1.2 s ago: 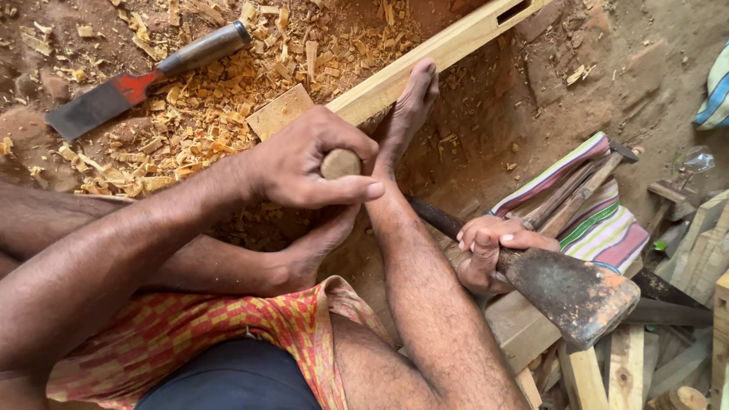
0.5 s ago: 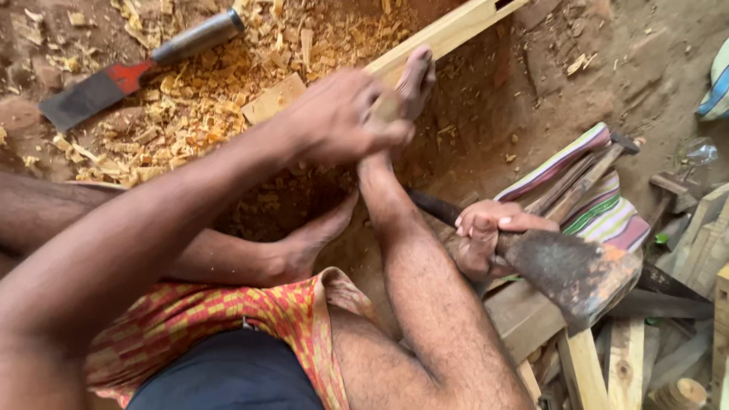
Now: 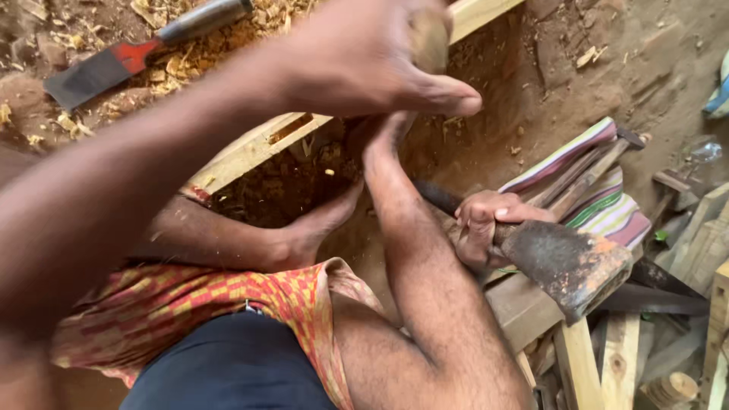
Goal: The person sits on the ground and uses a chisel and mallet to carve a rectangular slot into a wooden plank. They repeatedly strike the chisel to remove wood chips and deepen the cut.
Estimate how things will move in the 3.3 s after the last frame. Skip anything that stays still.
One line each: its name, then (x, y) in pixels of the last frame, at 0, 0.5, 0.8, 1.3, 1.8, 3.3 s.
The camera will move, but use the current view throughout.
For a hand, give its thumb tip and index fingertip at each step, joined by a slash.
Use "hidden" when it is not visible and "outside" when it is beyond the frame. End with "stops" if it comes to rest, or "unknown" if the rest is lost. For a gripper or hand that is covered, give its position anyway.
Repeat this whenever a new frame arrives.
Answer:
chisel with round wooden handle: (428, 43) (358, 78) (380, 128) (347, 173) (398, 118) (413, 92)
rusty axe-head mallet with dark handle: (547, 257) (575, 259) (571, 250) (472, 169) (590, 271) (548, 199)
left hand: (460, 109)/(407, 82) (393, 130)/(358, 99) (393, 159)/(391, 136) (360, 165)/(350, 171) (402, 150)/(402, 126) (414, 93)/(415, 113)
right hand: (416, 57)/(404, 49) (434, 67)/(388, 46) (381, 78)/(362, 67) (440, 173)/(463, 152) (513, 242)/(559, 206) (458, 155)/(493, 150)

